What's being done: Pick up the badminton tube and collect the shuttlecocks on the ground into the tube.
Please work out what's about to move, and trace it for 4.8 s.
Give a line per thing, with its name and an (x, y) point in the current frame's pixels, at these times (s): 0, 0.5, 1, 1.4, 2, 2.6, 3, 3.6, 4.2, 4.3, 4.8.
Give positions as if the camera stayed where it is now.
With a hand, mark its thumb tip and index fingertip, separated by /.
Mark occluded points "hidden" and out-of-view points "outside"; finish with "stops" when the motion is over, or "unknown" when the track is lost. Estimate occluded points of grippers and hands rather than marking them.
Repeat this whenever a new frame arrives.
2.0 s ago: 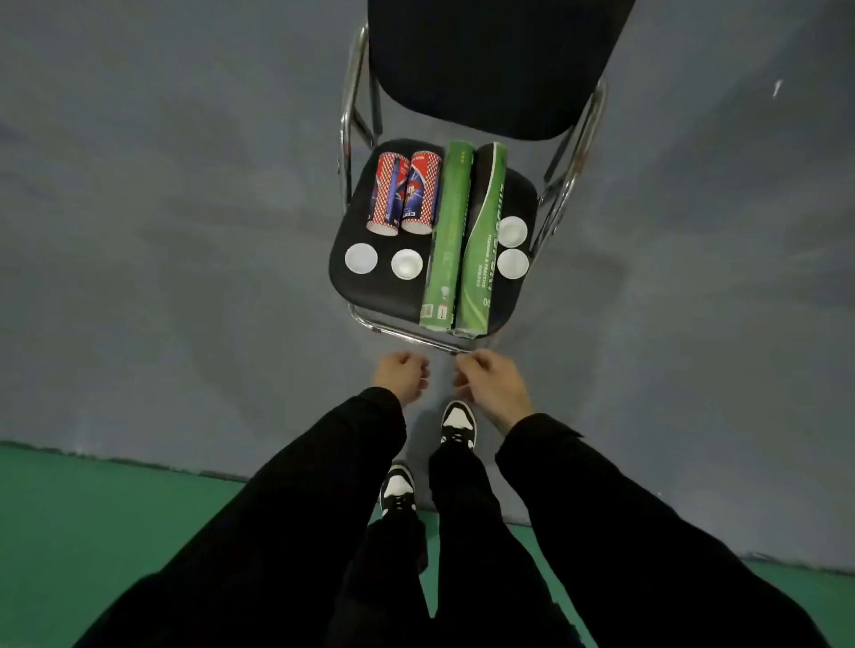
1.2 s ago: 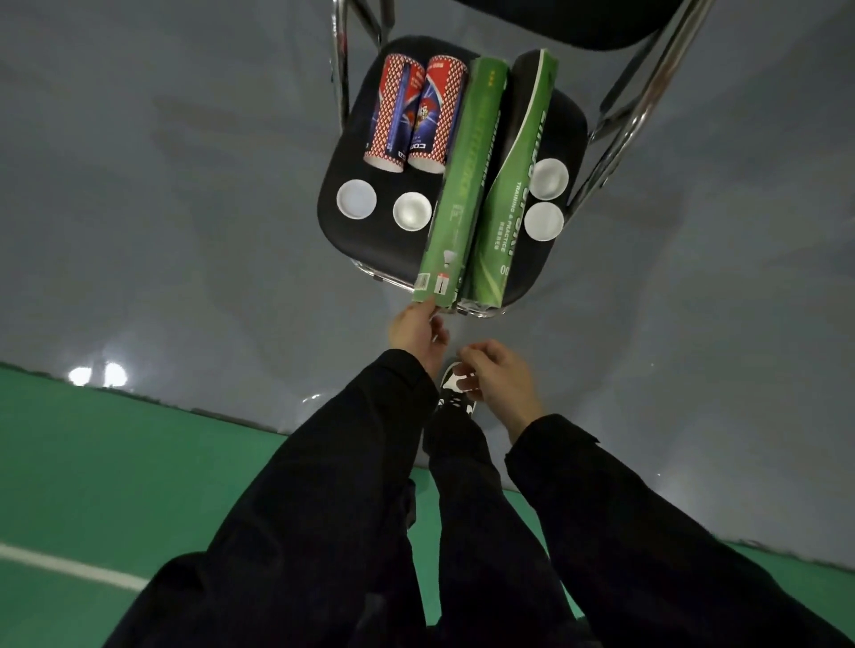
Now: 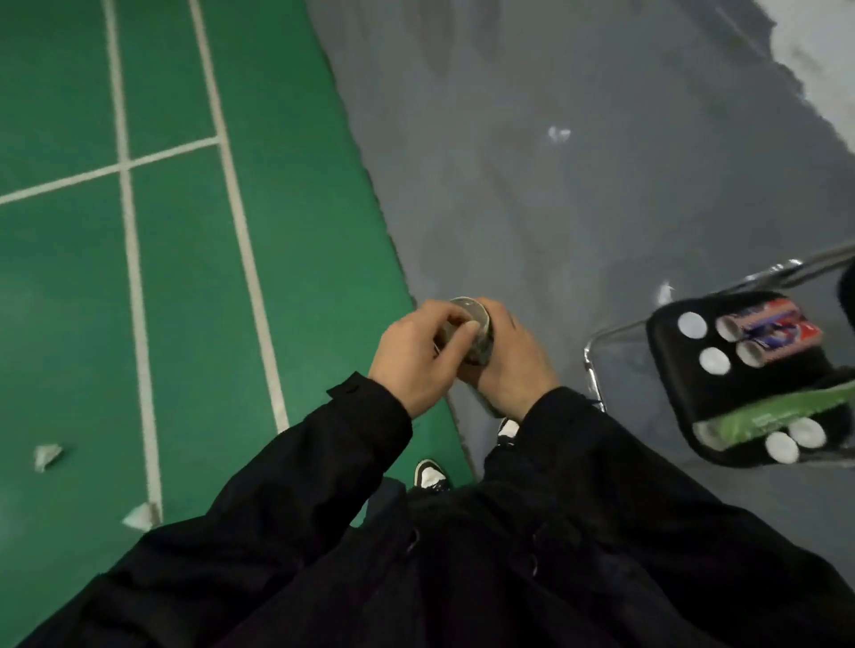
green and black shuttlecock tube: (466, 334) (118, 422) (50, 637) outside outside outside outside outside outside outside outside
white feather shuttlecock: hidden hidden hidden (265, 580) (204, 593) hidden hidden hidden hidden hidden hidden
white feather shuttlecock: hidden (177, 566) (177, 566) (177, 566) (177, 566) (177, 566) (177, 566) (163, 592) (162, 597) (162, 601) (176, 610)
left hand: (473, 327)/(465, 327) (148, 454)/(179, 460) (65, 635)/(130, 580) outside outside outside outside outside outside/(187, 646) outside outside
right hand: (448, 366)/(466, 308) (133, 438)/(141, 366) (118, 605)/(72, 587) (273, 564)/(272, 567) (212, 588)/(205, 586) (184, 631)/outside (179, 600)/(178, 605) (156, 580)/(151, 587) (163, 578)/(153, 585) (163, 585)/(155, 592) (162, 609)/(163, 610)

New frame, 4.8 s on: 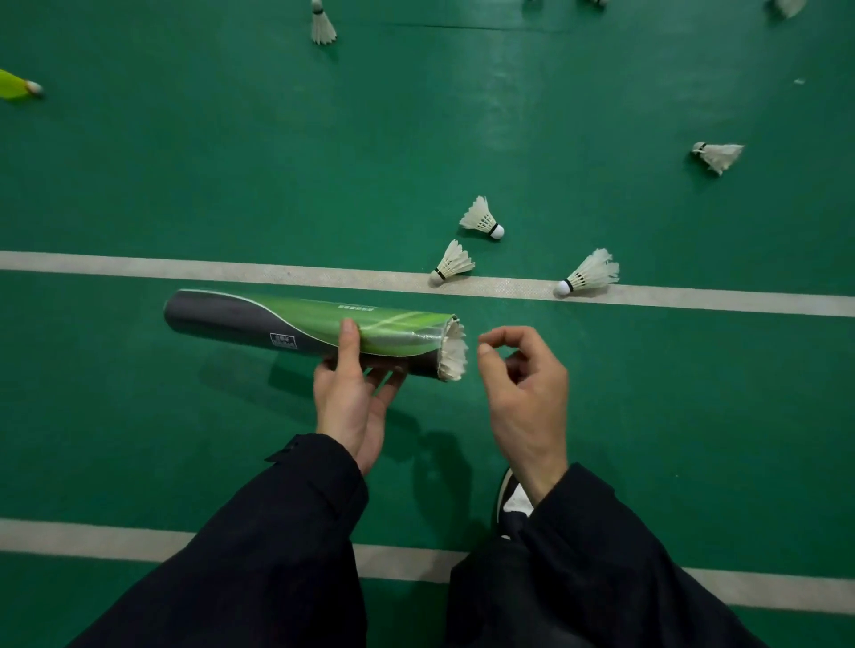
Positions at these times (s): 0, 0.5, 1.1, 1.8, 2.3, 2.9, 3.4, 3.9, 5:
green and black shuttlecock tube: (314, 330) (321, 300) (313, 215) (480, 228) (426, 228) (432, 231) (421, 215) (341, 216) (630, 72)
white feather shuttlecock: (589, 274) (589, 274) (589, 274) (589, 274) (589, 274) (533, 278) hidden hidden hidden
left hand: (349, 323)/(363, 337) (371, 302)/(370, 316) (355, 223)/(349, 239) (510, 238)/(511, 257) (468, 246)/(467, 257) (465, 234)/(467, 252) (454, 218)/(459, 235) (380, 220)/(380, 243) (671, 68)/(663, 104)
right hand: (481, 346)/(478, 343) (411, 350)/(400, 337) (449, 265)/(453, 258) (526, 292)/(528, 274) (602, 265)/(624, 246) (524, 295)/(508, 278) (486, 261)/(486, 248) (480, 220)/(474, 194) (697, 125)/(681, 124)

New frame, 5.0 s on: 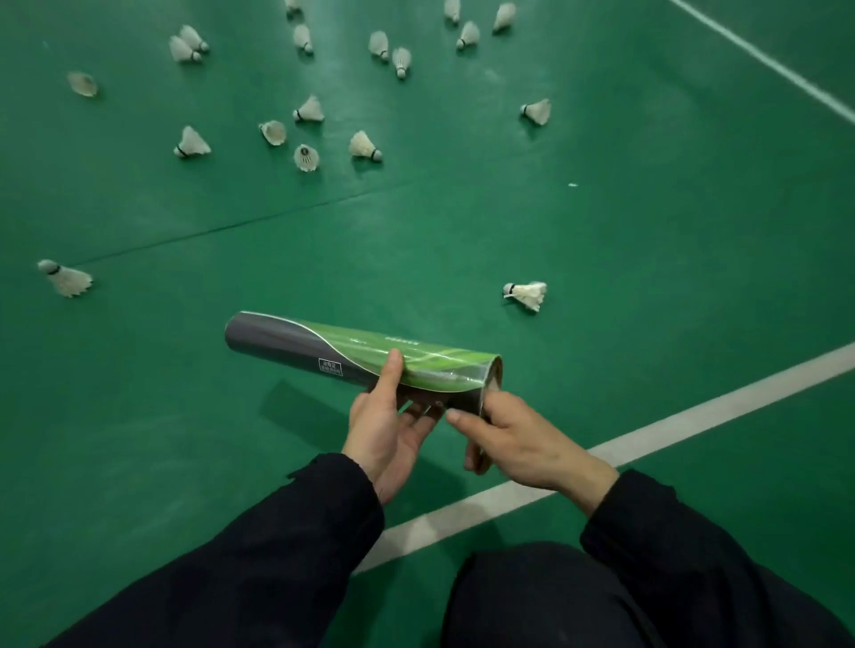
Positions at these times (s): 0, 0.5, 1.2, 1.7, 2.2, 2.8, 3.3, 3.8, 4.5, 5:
green and black shuttlecock tube: (363, 357) (460, 199) (380, 240) (378, 205) (421, 83) (302, 112) (236, 128) (234, 132) (201, 155) (180, 174)
white feather shuttlecock: (526, 294) (525, 295) (523, 296) (474, 231) hidden hidden hidden hidden hidden hidden
white feather shuttlecock: (365, 147) (365, 147) (365, 147) (365, 147) (365, 147) (365, 147) (355, 152) (304, 122) hidden hidden
left hand: (400, 352)/(419, 363) (507, 194)/(511, 220) (406, 245)/(418, 258) (409, 206)/(421, 221) (436, 69)/(455, 102) (321, 103)/(338, 119) (251, 122)/(263, 140) (248, 121)/(263, 139) (213, 141)/(235, 150) (209, 159)/(225, 173)
right hand: (450, 411)/(437, 402) (565, 265)/(548, 247) (517, 292)/(533, 296) (466, 229)/(465, 231) (460, 116)/(449, 88) (352, 123)/(343, 122) (355, 143)/(339, 135) (314, 123)/(307, 118) (260, 144)/(255, 140) (275, 126)/(275, 132)

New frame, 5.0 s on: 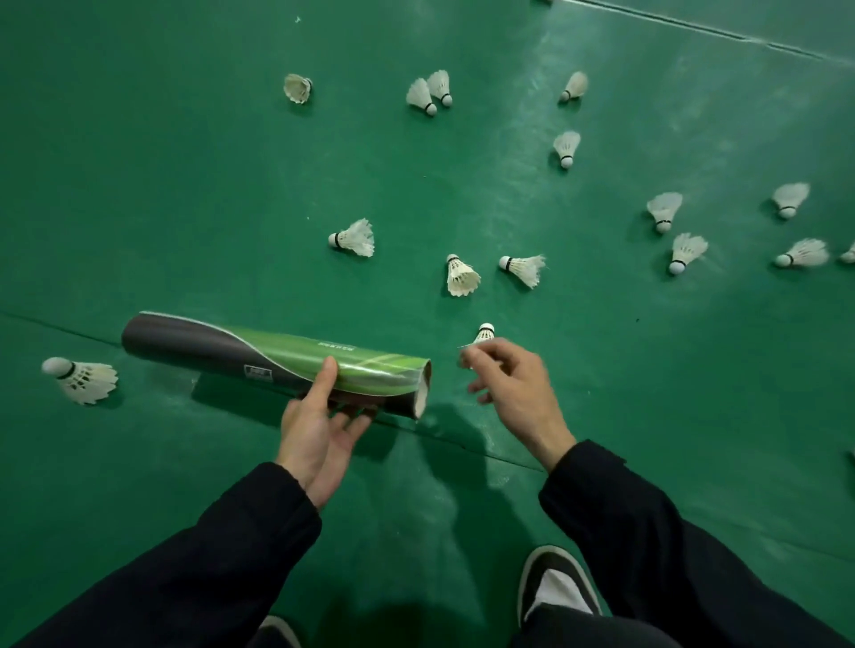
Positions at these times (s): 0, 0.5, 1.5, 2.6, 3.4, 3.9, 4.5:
green and black shuttlecock tube: (278, 362) (301, 369) (329, 332) (326, 347) (348, 338) (354, 333) (328, 358)
white feather shuttlecock: (482, 337) (459, 379) hidden hidden hidden hidden hidden
white feather shuttlecock: (461, 277) (461, 277) (461, 277) (454, 351) hidden hidden hidden
left hand: (335, 362)/(351, 368) (335, 360)/(354, 369) (372, 330)/(380, 344) (361, 337)/(380, 347) (392, 335)/(400, 348) (399, 336)/(399, 348) (367, 357)/(370, 365)
right hand: (469, 351)/(463, 352) (469, 357)/(464, 373) (409, 373)/(400, 357) (449, 346)/(452, 336) (435, 377)/(436, 350) (471, 350)/(458, 367) (521, 271)/(522, 285)

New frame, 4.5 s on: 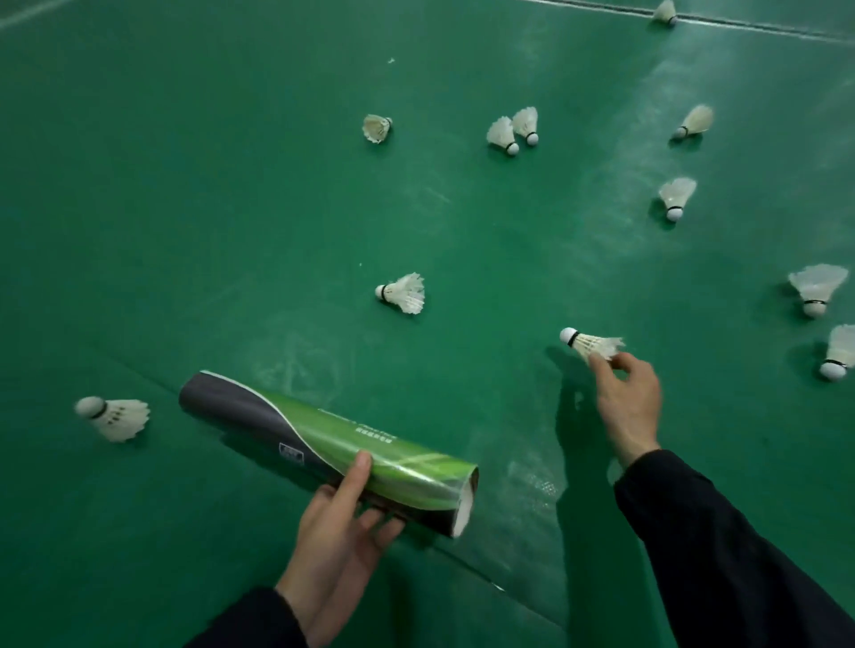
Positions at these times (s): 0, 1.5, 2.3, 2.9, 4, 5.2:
green and black shuttlecock tube: (330, 449) (306, 463) outside outside (152, 358) (470, 268)
white feather shuttlecock: (115, 417) (115, 417) (115, 417) (111, 422) (315, 334) hidden
left hand: (371, 460)/(383, 458) (358, 478)/(369, 472) outside outside (182, 338)/(228, 347) (359, 196)/(363, 213)
right hand: (593, 355)/(595, 369) (395, 547)/(401, 536) (129, 494)/(124, 488) (88, 440)/(87, 425) (302, 352)/(309, 353) (572, 296)/(548, 319)

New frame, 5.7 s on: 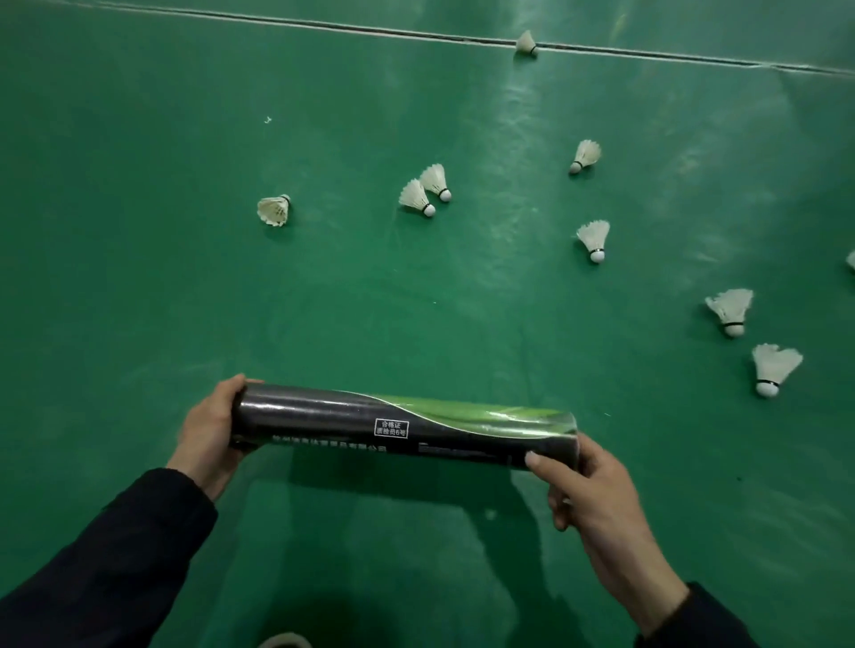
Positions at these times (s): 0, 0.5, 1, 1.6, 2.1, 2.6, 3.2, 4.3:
green and black shuttlecock tube: (406, 428) (399, 460) (442, 451) (455, 451) (473, 454) (475, 451) (475, 462) (396, 454)
left hand: (245, 374)/(265, 384) (245, 385)/(270, 397) (264, 396)/(299, 385) (306, 409)/(317, 403) (324, 397)/(334, 383) (324, 393)/(346, 387) (317, 420)/(345, 415) (175, 453)/(232, 461)
right hand: (514, 468)/(522, 452) (526, 527)/(498, 495) (583, 455)/(560, 468) (596, 442)/(582, 467) (608, 451)/(592, 468) (607, 453)/(593, 474) (621, 447)/(606, 464) (541, 407)/(510, 421)

